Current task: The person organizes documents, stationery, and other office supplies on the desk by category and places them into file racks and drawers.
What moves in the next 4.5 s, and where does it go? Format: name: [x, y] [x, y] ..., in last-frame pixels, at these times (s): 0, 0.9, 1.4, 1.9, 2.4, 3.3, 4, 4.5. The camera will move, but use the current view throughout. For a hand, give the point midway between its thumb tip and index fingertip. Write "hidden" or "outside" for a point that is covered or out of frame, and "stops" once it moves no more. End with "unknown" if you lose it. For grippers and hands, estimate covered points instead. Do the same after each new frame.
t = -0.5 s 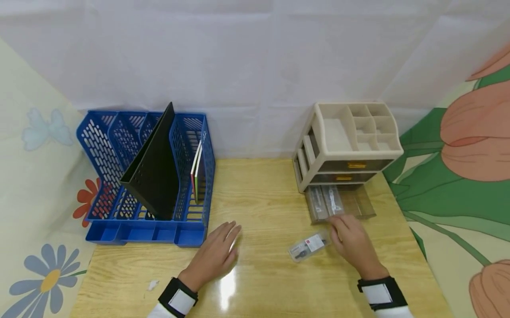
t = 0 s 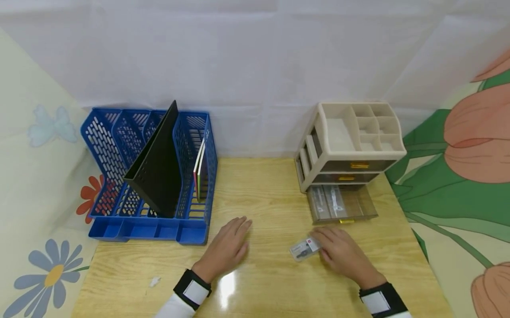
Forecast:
clear plastic stationery case with red and white label: [307, 247] [296, 234] [327, 207] [351, 202] [353, 197] [347, 199] stops
left hand: [259, 232] [281, 234] [270, 224] [253, 221] [251, 225] [249, 230] [247, 229] [247, 234]
right hand: [326, 241] [317, 241] [347, 222] [368, 210] [369, 203] [360, 206] [376, 214] [366, 225]

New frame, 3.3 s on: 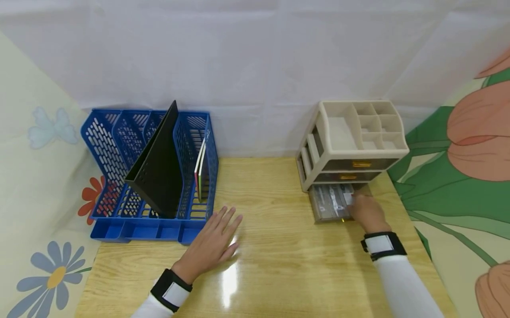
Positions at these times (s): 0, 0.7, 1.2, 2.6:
right hand: [363, 205] [379, 213] [368, 224] unknown

